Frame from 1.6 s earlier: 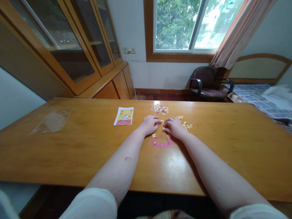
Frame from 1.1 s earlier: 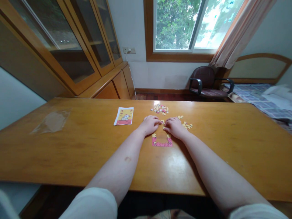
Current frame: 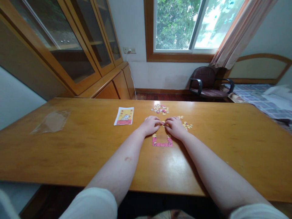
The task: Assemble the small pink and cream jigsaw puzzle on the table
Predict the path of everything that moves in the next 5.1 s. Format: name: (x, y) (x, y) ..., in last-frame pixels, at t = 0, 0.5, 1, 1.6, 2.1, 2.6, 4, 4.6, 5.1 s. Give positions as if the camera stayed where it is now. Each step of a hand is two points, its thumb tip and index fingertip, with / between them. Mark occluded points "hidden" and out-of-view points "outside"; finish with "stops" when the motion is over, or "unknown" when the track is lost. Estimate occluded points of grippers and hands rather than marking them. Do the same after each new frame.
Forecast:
cream-yellow puzzle piece: hidden hidden hidden hidden (189, 126) hidden (167, 128) (166, 129) (165, 127)
right hand: (166, 126)/(164, 126) (166, 125)/(164, 126) (191, 121)/(191, 120) (193, 127)/(192, 127) (189, 125)/(191, 125) unknown

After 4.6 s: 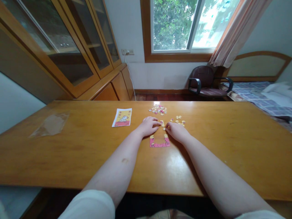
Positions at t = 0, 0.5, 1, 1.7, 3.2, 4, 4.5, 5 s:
right hand: (166, 129)/(166, 129) (164, 128)/(164, 127) (167, 127)/(165, 127) (167, 129)/(164, 129) (160, 140)/(159, 136) (159, 141)/(157, 136) (188, 122)/(187, 122) (188, 119)/(187, 120)

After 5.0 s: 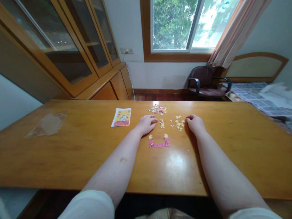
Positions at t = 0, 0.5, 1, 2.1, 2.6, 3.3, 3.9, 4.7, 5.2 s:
right hand: (188, 119)/(186, 119) (186, 119)/(186, 120) (187, 120)/(185, 120) (187, 120)/(186, 120) (185, 119)/(185, 119) (173, 123)/(170, 122) (171, 122)/(169, 122) (177, 123)/(173, 126) (170, 125)/(167, 125)

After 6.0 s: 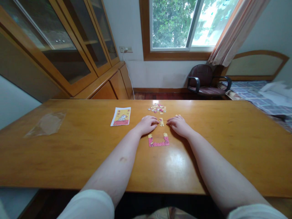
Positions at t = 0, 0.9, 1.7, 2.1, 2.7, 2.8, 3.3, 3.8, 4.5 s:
cream-yellow puzzle piece: hidden (168, 126) (164, 129) (164, 129) (165, 131) stops
right hand: (171, 124)/(166, 126) (168, 125)/(168, 125) (165, 129)/(165, 129) (166, 129)/(166, 129) (168, 130)/(168, 132) (168, 130)/(168, 132) (167, 131)/(166, 132) (166, 138)/(165, 134) (166, 138)/(164, 134)

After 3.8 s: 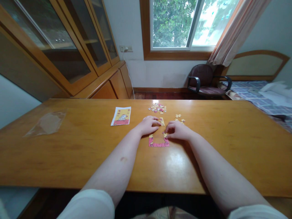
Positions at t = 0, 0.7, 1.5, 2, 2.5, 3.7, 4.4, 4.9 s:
right hand: (166, 137)/(166, 134) (166, 138)/(164, 134) (165, 138)/(165, 131) (186, 110)/(183, 114) (188, 109)/(184, 114) (188, 109)/(185, 115) (179, 122)/(178, 121) (178, 123)/(176, 122)

